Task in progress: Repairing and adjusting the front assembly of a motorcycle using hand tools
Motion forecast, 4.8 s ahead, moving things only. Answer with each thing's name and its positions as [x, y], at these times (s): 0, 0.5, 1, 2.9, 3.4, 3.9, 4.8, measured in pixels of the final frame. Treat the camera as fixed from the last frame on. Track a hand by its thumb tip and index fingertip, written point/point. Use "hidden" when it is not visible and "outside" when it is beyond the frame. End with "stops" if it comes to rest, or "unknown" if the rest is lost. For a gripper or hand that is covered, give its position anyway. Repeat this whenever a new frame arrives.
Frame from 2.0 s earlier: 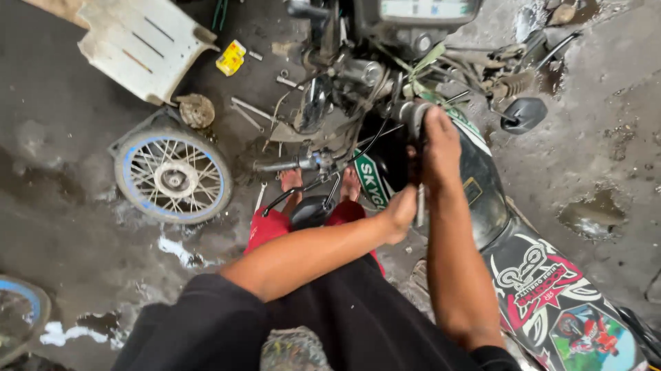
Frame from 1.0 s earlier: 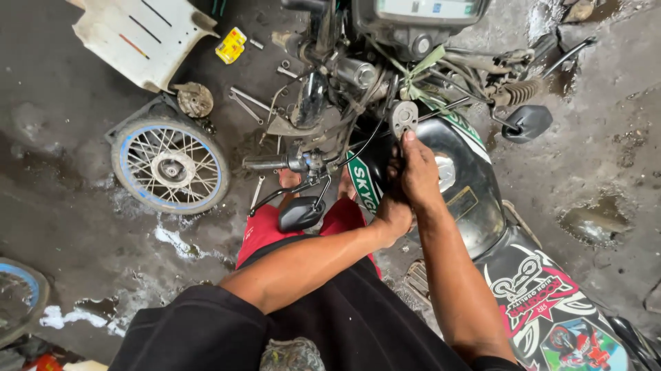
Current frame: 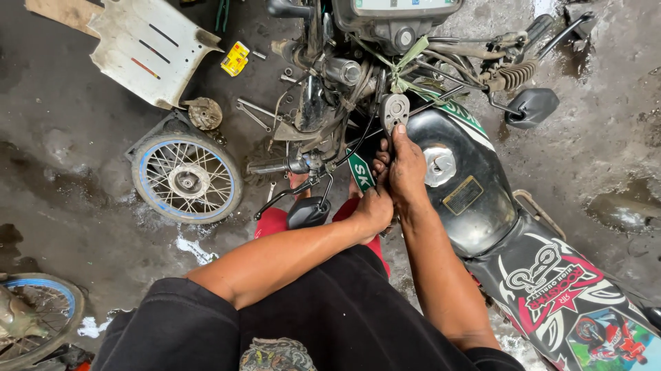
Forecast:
steel ratchet wrench: [393, 142] [391, 146] [415, 145] [354, 96] [391, 101] [394, 105] [486, 173]
left hand: [387, 204]/[383, 193] [386, 166]/[394, 193] [428, 181]/[440, 193] [401, 241]/[402, 227] unknown
right hand: [401, 121]/[381, 144] [399, 106]/[402, 102] [403, 96]/[401, 86] [372, 87]/[360, 82] [412, 98]/[393, 87] [407, 90]/[383, 93] [532, 157]/[507, 148]

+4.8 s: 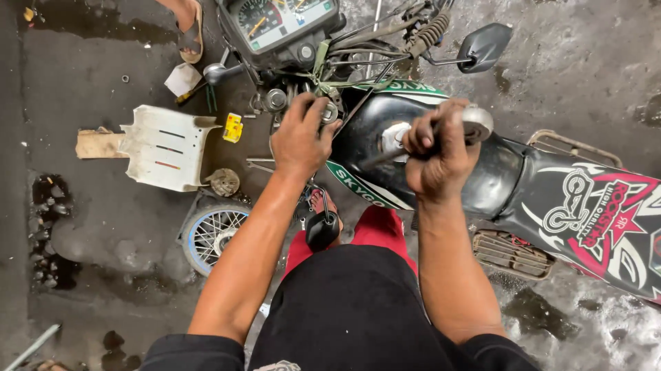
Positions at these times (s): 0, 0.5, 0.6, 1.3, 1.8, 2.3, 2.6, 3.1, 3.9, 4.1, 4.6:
steel ratchet wrench: [434, 140] [451, 135] [454, 134] [414, 110] [394, 105] [358, 139] [363, 141] [353, 145] [337, 141] [336, 138] [349, 140]
left hand: [340, 123]/[325, 102] [337, 127]/[324, 105] [337, 128]/[324, 108] [333, 124]/[320, 108] [337, 131]/[323, 98] [372, 178]/[385, 197] [393, 185]/[408, 190] [372, 188]/[366, 190] [334, 179]/[350, 208] [330, 173]/[349, 208] [347, 168]/[369, 196]
right hand: [464, 110]/[443, 110] [514, 133]/[459, 123] [511, 130]/[460, 124] [452, 109]/[419, 106] [439, 61]/[393, 68] [354, 95]/[350, 107] [345, 100]/[351, 113] [347, 115]/[338, 140] [343, 117]/[326, 144] [344, 118]/[326, 144] [348, 104]/[351, 101]

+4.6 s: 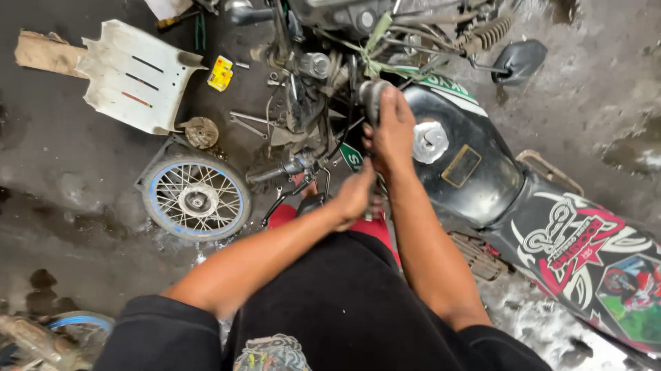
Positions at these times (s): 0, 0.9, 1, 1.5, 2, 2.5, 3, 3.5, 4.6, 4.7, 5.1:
steel ratchet wrench: [374, 129] [372, 133] [369, 133] [368, 127] [364, 133] [395, 140] [381, 134] [376, 134] [374, 128] [373, 130] [372, 138]
left hand: [366, 158]/[378, 189] [389, 193]/[379, 187] [377, 184]/[375, 187] [373, 161]/[378, 200] [367, 162]/[375, 201] [406, 167]/[415, 174] [402, 187]/[398, 187] [381, 190]/[375, 185] [368, 161]/[372, 200] [367, 159]/[369, 203] [359, 167]/[370, 201]
right hand: [386, 91]/[385, 87] [379, 107]/[366, 123] [380, 105]/[367, 123] [383, 102]/[363, 121] [386, 101]/[384, 104] [390, 88]/[384, 85] [379, 102]/[373, 113] [387, 99]/[381, 109] [393, 98]/[385, 108] [393, 99]/[383, 110] [385, 96]/[384, 91]

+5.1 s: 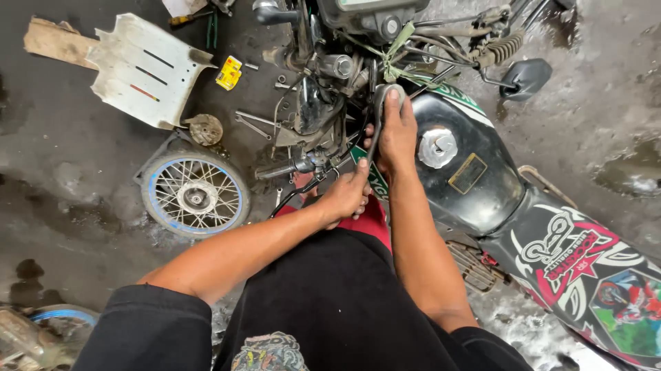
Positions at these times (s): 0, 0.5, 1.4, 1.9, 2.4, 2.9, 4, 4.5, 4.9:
steel ratchet wrench: [377, 134] [402, 135] [383, 130] [389, 140] [435, 252] [371, 267] hidden hidden hidden
steel socket: hidden hidden hidden hidden [427, 216] [369, 262] hidden hidden hidden
motorcycle handlebar with mirrors: [370, 95] [370, 95] [370, 95] [370, 95] [370, 95] [370, 95] [354, 105] [365, 94] [369, 86]
left hand: [363, 161]/[371, 196] [416, 169]/[417, 183] [392, 180]/[389, 184] [387, 170]/[381, 182] [284, 198]/[277, 198] [191, 268]/[170, 270] [292, 214]/[275, 188] [319, 195]/[293, 161] [325, 177]/[302, 158]
right hand: [393, 92]/[392, 89] [391, 91]/[385, 79] [391, 104]/[378, 126] [370, 91]/[388, 81] [425, 228]/[439, 208] [358, 263]/[370, 256] [400, 290]/[405, 284] [456, 225]/[459, 213] [433, 100]/[438, 90]

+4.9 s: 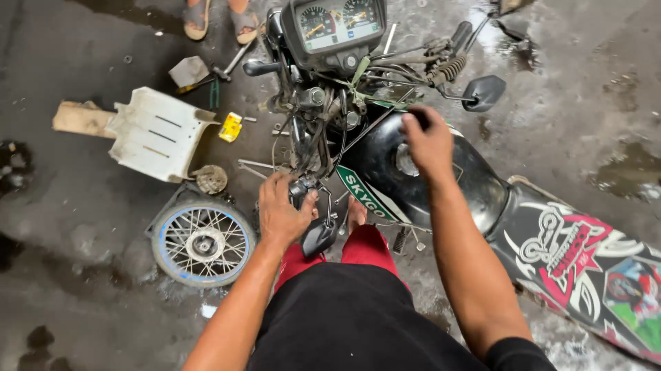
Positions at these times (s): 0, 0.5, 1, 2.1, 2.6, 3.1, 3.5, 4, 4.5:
pale green tie strap: [355, 85] [355, 85] [350, 88] [354, 95] [346, 96] [357, 96] [355, 90] [351, 89] [324, 40]
motorcycle handlebar with mirrors: [343, 111] [364, 103] stops
left hand: [316, 194]/[293, 179] [350, 92]/[341, 79] [345, 83]/[348, 67] [345, 87]/[347, 79] [341, 93]/[340, 89] [349, 84]/[349, 77] [372, 78]/[357, 76] [352, 98]/[346, 95] [306, 14]/[295, 14]
right hand: [400, 117]/[404, 109] [369, 111]/[368, 107] [367, 87]/[362, 58] [371, 88]/[364, 64] [350, 92]/[356, 81] [369, 85]/[366, 76] [369, 80]/[362, 71] [408, 25]/[409, 25] outside

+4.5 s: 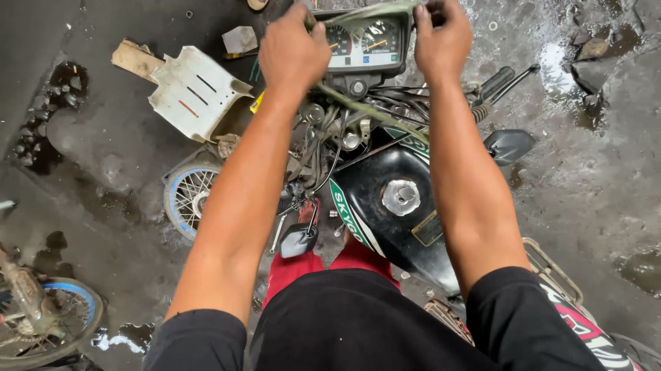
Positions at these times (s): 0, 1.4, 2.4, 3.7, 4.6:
pale green tie strap: [346, 52] [568, 225] hidden hidden hidden
left hand: [320, 27]/[311, 23] [280, 213]/[263, 192] [279, 208]/[298, 182] [227, 170]/[236, 162] [211, 141]/[199, 136]
right hand: [421, 7]/[424, 11] [604, 237]/[613, 240] [531, 161]/[514, 175] [466, 143]/[471, 121] [477, 141]/[484, 124]

